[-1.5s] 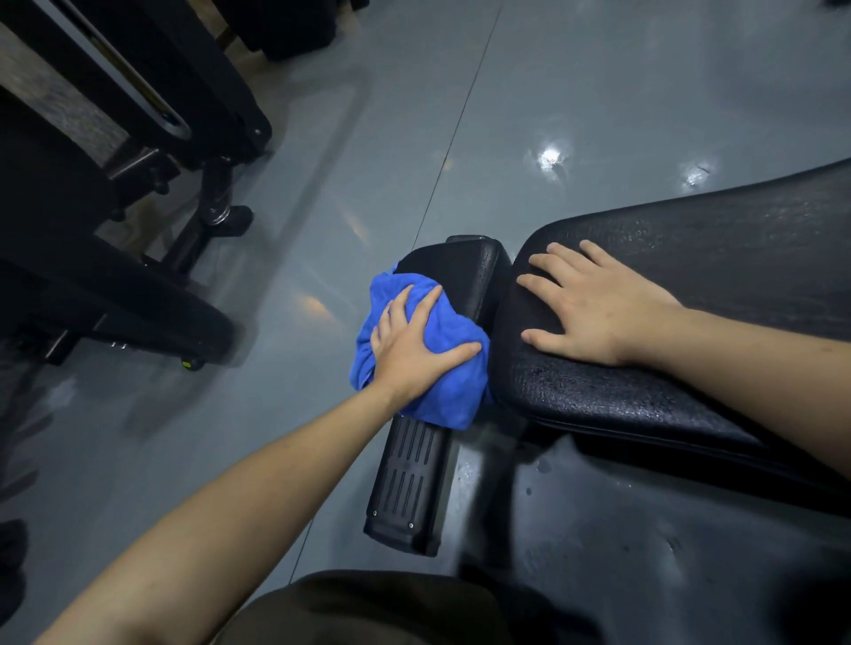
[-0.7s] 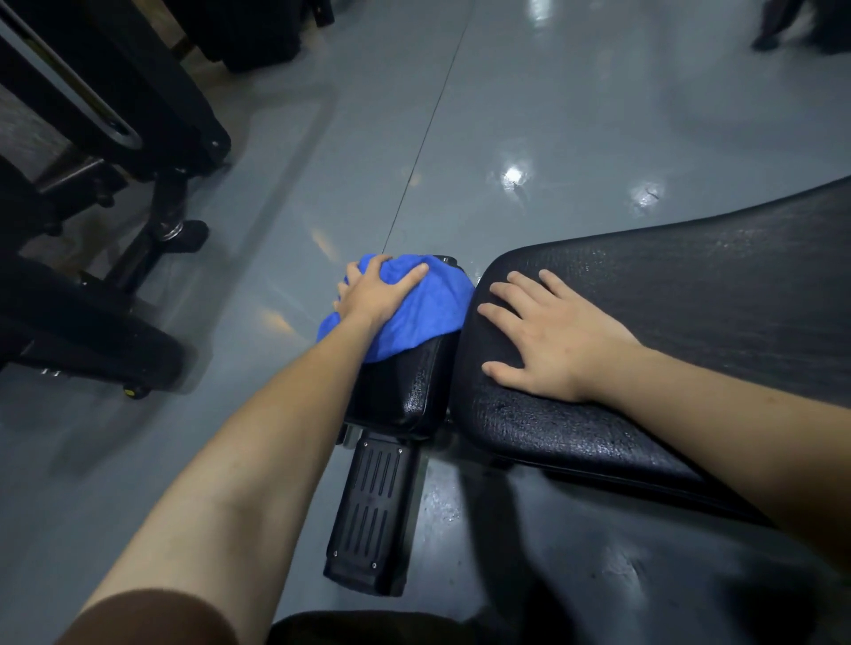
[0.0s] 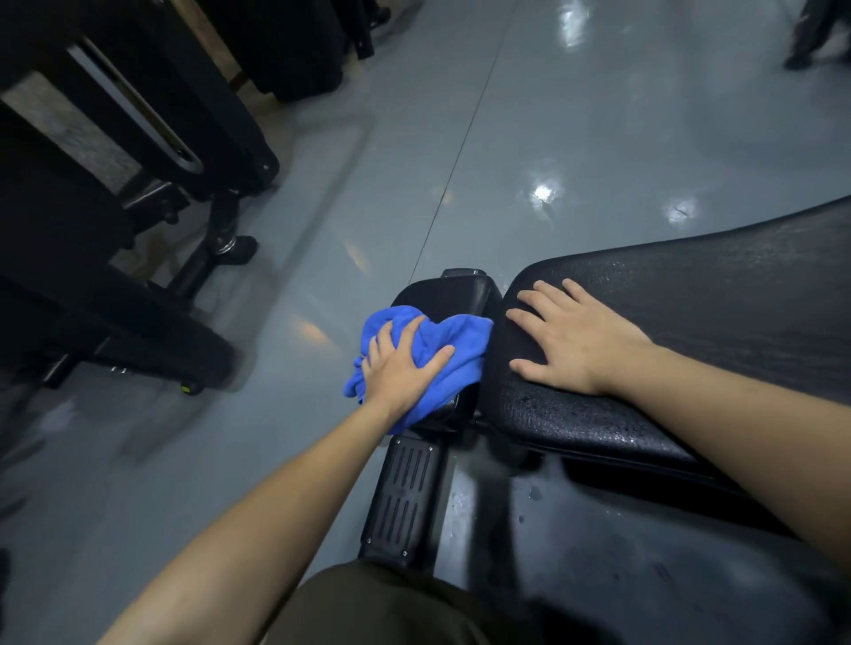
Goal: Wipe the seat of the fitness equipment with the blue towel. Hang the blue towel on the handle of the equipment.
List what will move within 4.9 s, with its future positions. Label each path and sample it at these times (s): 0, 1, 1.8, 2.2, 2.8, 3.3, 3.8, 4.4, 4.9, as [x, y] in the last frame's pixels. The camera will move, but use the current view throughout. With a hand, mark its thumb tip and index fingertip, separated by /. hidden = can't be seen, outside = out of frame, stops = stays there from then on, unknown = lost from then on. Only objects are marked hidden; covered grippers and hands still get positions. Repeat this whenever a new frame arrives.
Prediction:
blue towel: [423, 359] [411, 368] [414, 372] [608, 281] hidden hidden hidden hidden hidden
left hand: [448, 349]/[424, 320] [392, 391]/[404, 327] [363, 378]/[386, 342] [551, 263]/[620, 180] unknown
right hand: [513, 359]/[512, 306] [408, 380]/[429, 327] [454, 361]/[447, 350] outside unknown

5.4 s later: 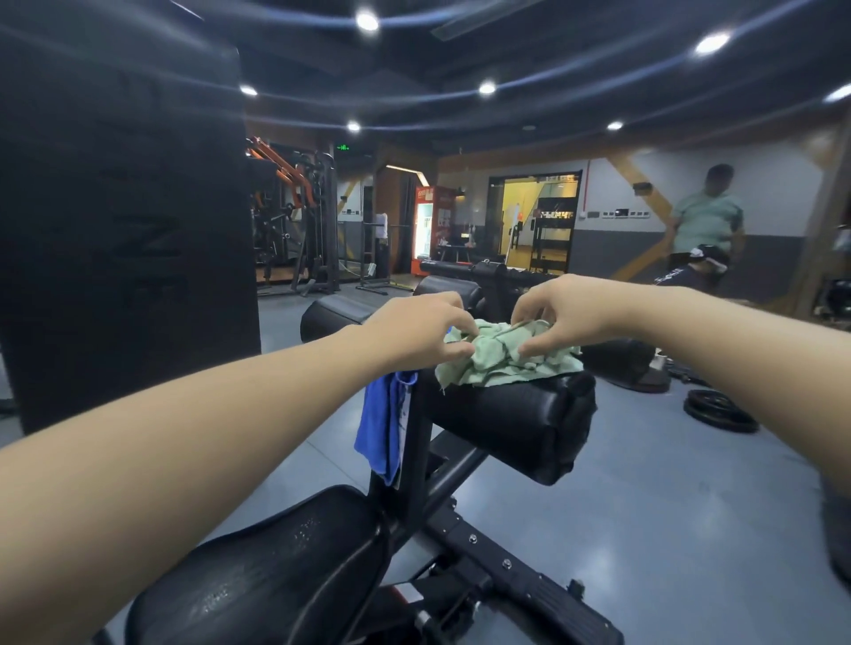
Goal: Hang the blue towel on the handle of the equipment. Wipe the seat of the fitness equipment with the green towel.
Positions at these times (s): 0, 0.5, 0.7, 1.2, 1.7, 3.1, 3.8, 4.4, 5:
light green towel: [505, 354] [481, 374] [375, 410] [142, 533] outside [177, 623] outside [177, 608] [168, 616]
left hand: [480, 344]/[479, 331] [422, 344]/[416, 339] [329, 371]/[325, 366] [75, 495]/[69, 498] [146, 636]/[153, 621] outside outside outside outside
right hand: [516, 352]/[513, 332] [495, 349]/[480, 335] [409, 376]/[398, 364] [184, 485]/[180, 469] [222, 622]/[216, 611] outside/[127, 639] outside outside/[114, 616] outside/[123, 613]

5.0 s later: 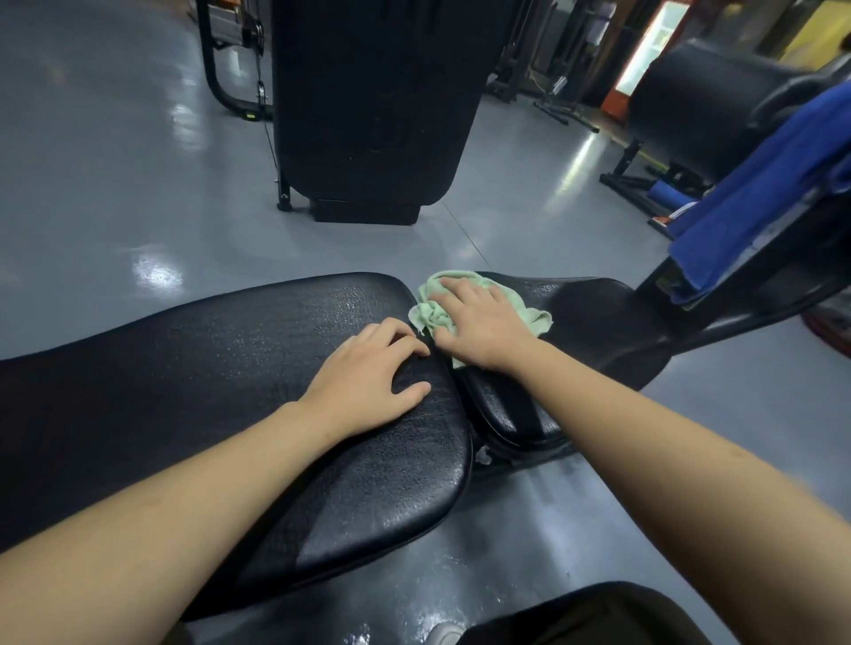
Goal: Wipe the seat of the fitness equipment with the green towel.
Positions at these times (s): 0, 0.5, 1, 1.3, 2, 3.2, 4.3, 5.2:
light green towel: [476, 313] [525, 396] [546, 399] [584, 384] [521, 396] [627, 343] [623, 319] [619, 315]
left hand: [429, 385]/[427, 352] [430, 388]/[428, 357] [443, 395]/[446, 366] [446, 392]/[446, 367] [452, 394]/[450, 372] [449, 395]/[452, 372] [451, 393]/[451, 373] [455, 389]/[448, 368]
right hand: [438, 327]/[433, 293] [483, 434]/[475, 377] [515, 440]/[506, 379] [567, 408]/[558, 358] [485, 447]/[468, 380] [606, 350]/[610, 317] [605, 305]/[639, 291] [582, 305]/[615, 284]

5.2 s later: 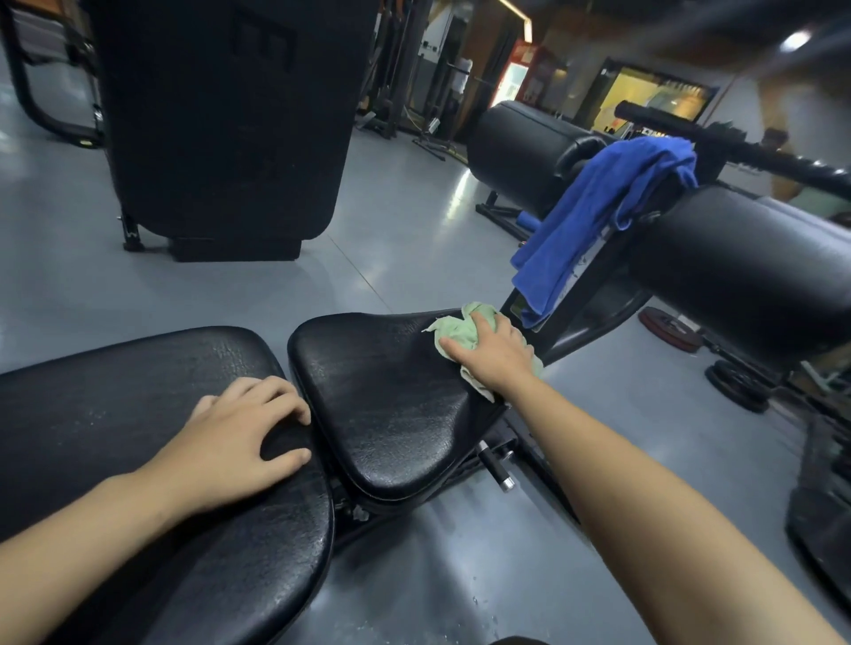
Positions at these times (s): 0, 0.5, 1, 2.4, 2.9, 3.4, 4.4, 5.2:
light green towel: [479, 343] [448, 324] [380, 331] [422, 334] [360, 359] [447, 376] [405, 428] [228, 523]
left hand: [308, 453]/[305, 426] [303, 458]/[309, 424] [301, 461]/[307, 425] [300, 460]/[308, 425] [298, 462]/[308, 423] [297, 465]/[308, 425] [278, 488]/[298, 425] outside/[53, 511]
right hand: [443, 338]/[474, 314] [412, 312]/[429, 304] [338, 330]/[354, 303] [385, 335]/[396, 308] [318, 379]/[317, 337] [419, 386]/[414, 345] [369, 449]/[367, 394] [184, 603]/[163, 521]

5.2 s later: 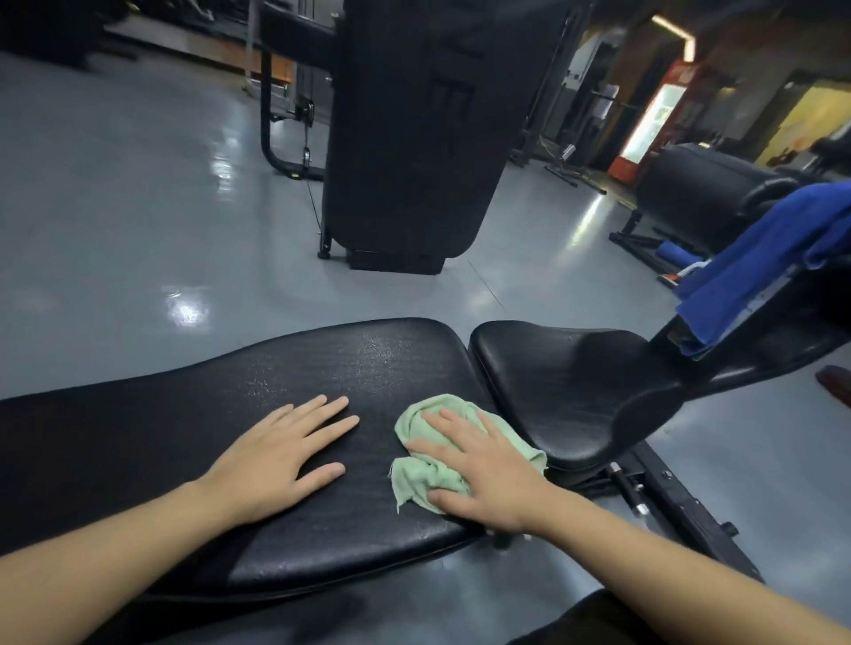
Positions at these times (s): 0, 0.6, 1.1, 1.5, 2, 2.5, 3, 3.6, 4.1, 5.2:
light green towel: [455, 450] [427, 357] [429, 348] [450, 397] [460, 475] [399, 507] [384, 512] [447, 457] [442, 385] [277, 372]
left hand: [342, 463]/[357, 415] [338, 452]/[352, 402] [339, 455]/[353, 405] [339, 456]/[354, 407] [335, 463]/[350, 411] [306, 477]/[329, 424] [287, 477]/[314, 426] [288, 475]/[313, 426] [284, 468]/[309, 420] [280, 466]/[301, 416]
right hand: [431, 491]/[411, 438] [404, 368]/[402, 338] [409, 348]/[413, 322] [424, 403]/[424, 369] [437, 498]/[425, 446] [360, 568]/[352, 486] [349, 576]/[333, 493] [405, 467]/[399, 414] [397, 363]/[400, 332] [222, 365]/[237, 345]

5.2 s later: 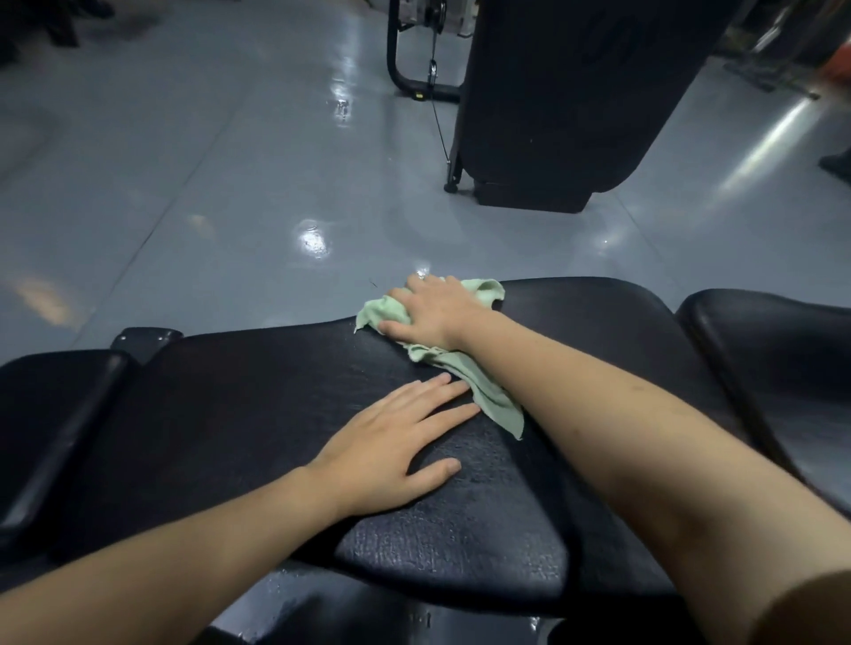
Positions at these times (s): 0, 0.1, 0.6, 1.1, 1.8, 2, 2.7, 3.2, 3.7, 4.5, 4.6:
light green towel: [436, 332] [436, 335] [543, 326] [574, 408] [546, 479] [528, 418] [501, 337] [520, 445] [507, 534] [348, 521] [363, 520]
left hand: [458, 456]/[478, 398] [457, 454]/[477, 397] [459, 457]/[479, 401] [437, 472]/[460, 415] [375, 489]/[404, 427] [376, 489]/[405, 426] [374, 482]/[398, 423] [322, 522]/[351, 453] [251, 545]/[287, 462] [198, 556]/[231, 463] [198, 559]/[232, 463]
right hand: [383, 322]/[393, 297] [380, 323]/[389, 298] [500, 305]/[499, 275] [525, 416]/[510, 353] [492, 495]/[464, 427] [462, 403]/[447, 350] [446, 313]/[446, 280] [460, 450]/[445, 379] [457, 591]/[435, 487] [307, 567]/[276, 479] [321, 572]/[292, 483]

